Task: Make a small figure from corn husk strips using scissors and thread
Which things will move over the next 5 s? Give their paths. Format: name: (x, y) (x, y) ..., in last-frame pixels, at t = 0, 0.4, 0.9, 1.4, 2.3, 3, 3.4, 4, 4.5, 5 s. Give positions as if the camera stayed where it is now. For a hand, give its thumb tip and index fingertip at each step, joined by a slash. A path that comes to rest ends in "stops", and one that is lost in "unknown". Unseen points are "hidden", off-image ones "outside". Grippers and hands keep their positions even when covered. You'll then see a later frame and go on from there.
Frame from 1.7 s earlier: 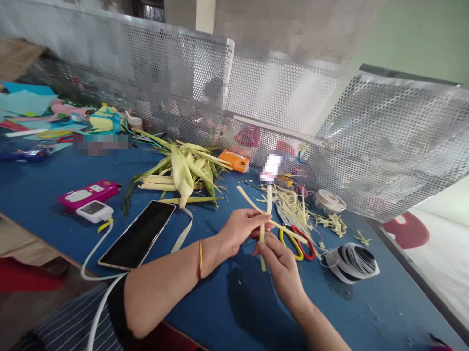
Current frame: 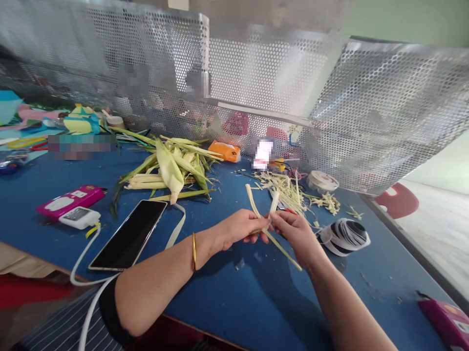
crossed woven corn husk strips: (267, 225) (271, 232) (269, 230) (270, 240) (268, 228) (259, 208) (258, 208) (251, 203) (255, 208) (259, 220)
left hand: (276, 219)/(272, 233) (277, 233)/(270, 244) (275, 224)/(272, 237) (277, 234)/(270, 250) (273, 230)/(267, 239) (268, 212)/(266, 210) (266, 213)/(264, 211) (259, 206)/(258, 205) (259, 211)/(261, 214) (271, 213)/(267, 223)
right hand: (271, 212)/(269, 223) (275, 211)/(274, 218) (293, 202)/(293, 201) (271, 213)/(275, 224) (269, 214)/(272, 223) (256, 220)/(257, 230) (255, 221)/(258, 233) (270, 215)/(268, 214) (258, 224)/(261, 239) (275, 209)/(268, 212)

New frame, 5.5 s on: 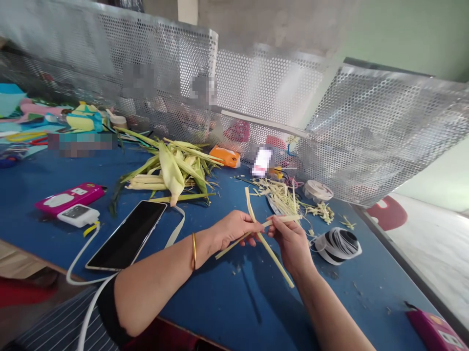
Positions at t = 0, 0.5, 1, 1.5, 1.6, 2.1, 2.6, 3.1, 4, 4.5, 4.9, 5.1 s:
crossed woven corn husk strips: (260, 229) (257, 229) (258, 217) (255, 217) (254, 215) (264, 239) (254, 216) (256, 217) (260, 224) (252, 214) (262, 223) (264, 225)
left hand: (272, 228)/(264, 235) (268, 224)/(261, 229) (262, 215)/(262, 221) (263, 214)/(263, 221) (261, 210)/(263, 218) (267, 240)/(266, 251) (262, 216)/(265, 221) (267, 218)/(267, 218) (271, 230)/(267, 231) (256, 215)/(257, 219) (263, 227)/(264, 228) (265, 229)/(267, 233)
right hand: (271, 216)/(268, 220) (271, 216)/(268, 220) (260, 224)/(253, 226) (267, 221)/(260, 222) (276, 216)/(270, 213) (266, 225)/(269, 234) (264, 228)/(257, 228) (263, 230)/(255, 227) (264, 219)/(265, 227) (261, 231)/(251, 227) (271, 223)/(264, 224) (271, 220)/(269, 227)

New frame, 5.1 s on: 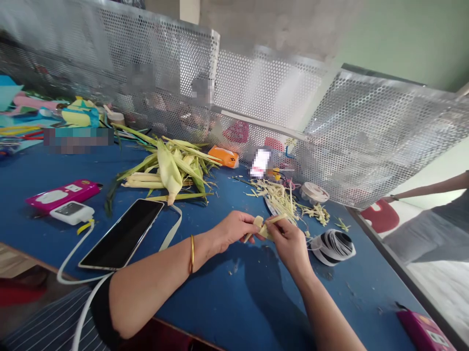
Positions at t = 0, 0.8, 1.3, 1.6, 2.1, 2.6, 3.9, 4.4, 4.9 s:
crossed woven corn husk strips: (262, 226) (255, 214) (259, 216) (259, 220) (260, 224) (259, 224) (267, 252) (262, 230) (252, 214)
left hand: (263, 230)/(264, 233) (255, 215)/(256, 212) (261, 217)/(260, 216) (260, 221)/(259, 218) (259, 223)/(254, 220) (260, 223)/(255, 222) (278, 260)/(266, 261) (269, 232)/(265, 237) (262, 217)/(258, 220)
right hand: (268, 221)/(266, 228) (265, 232)/(258, 221) (272, 219)/(268, 222) (273, 217)/(269, 218) (263, 225)/(264, 233) (261, 225)/(264, 232) (271, 215)/(271, 227) (268, 218)/(272, 230) (259, 232)/(251, 230)

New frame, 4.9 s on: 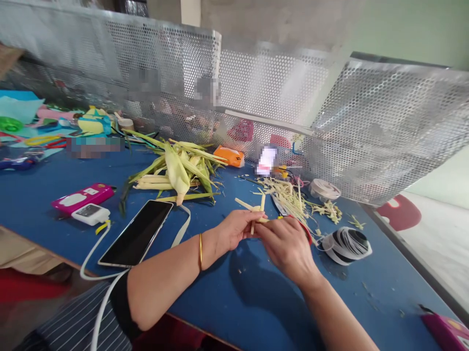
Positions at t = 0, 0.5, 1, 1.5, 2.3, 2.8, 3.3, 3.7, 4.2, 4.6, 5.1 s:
crossed woven corn husk strips: (259, 213) (262, 213) (262, 212) (262, 210) (269, 235) (271, 247) (274, 248) (268, 227) (270, 227) (266, 213) (264, 212)
left hand: (270, 215)/(266, 219) (273, 217)/(268, 219) (272, 212)/(267, 214) (272, 211)/(265, 215) (278, 235)/(274, 241) (281, 246)/(275, 257) (282, 244)/(280, 255) (277, 217)/(275, 232) (276, 224)/(276, 233) (272, 219)/(274, 219) (273, 217)/(272, 214)
right hand: (267, 230)/(259, 228) (262, 235)/(256, 241) (275, 221)/(275, 216) (268, 224)/(269, 242) (280, 214)/(281, 217) (273, 221)/(281, 237) (281, 216)/(282, 226) (280, 214)/(277, 221) (292, 209)/(288, 214) (257, 227)/(258, 240) (259, 229)/(268, 244)

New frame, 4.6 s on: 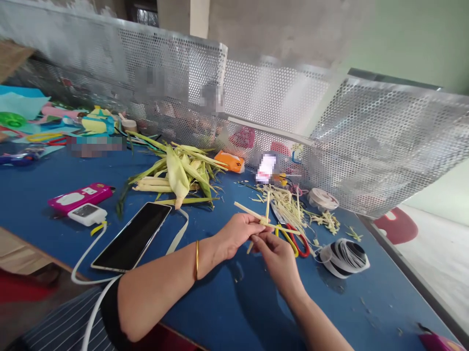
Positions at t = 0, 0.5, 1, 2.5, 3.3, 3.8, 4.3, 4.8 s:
crossed woven corn husk strips: (265, 221) (263, 220) (262, 219) (267, 238) (271, 253) (265, 222) stops
left hand: (270, 227)/(273, 228) (272, 226)/(271, 222) (270, 226)/(266, 226) (282, 237)/(273, 242) (285, 251)/(278, 258) (269, 228)/(271, 226) (276, 229)/(271, 233) (276, 228)/(274, 231)
right hand: (255, 234)/(255, 248) (257, 237)/(266, 253) (269, 231)/(268, 244) (283, 222)/(281, 226) (276, 227)/(275, 238) (255, 243)/(250, 243) (254, 248)/(252, 260) (255, 247)/(248, 251)

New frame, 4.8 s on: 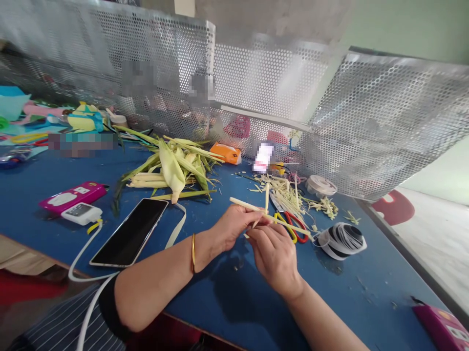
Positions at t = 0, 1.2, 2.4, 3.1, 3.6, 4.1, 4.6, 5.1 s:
crossed woven corn husk strips: (264, 213) (259, 206) (268, 227) (266, 234) (259, 213) (272, 228) (268, 230) (264, 225)
left hand: (273, 216)/(271, 219) (263, 210)/(265, 210) (278, 229)/(272, 234) (276, 234)/(269, 244) (262, 213)/(262, 216) (273, 236)/(279, 226) (276, 235)/(274, 236) (268, 222)/(264, 232)
right hand: (253, 236)/(246, 240) (272, 217)/(273, 218) (278, 210)/(274, 213) (276, 214)/(274, 220) (264, 225)/(266, 240) (277, 210)/(281, 224) (270, 219)/(273, 229) (279, 220)/(279, 222)

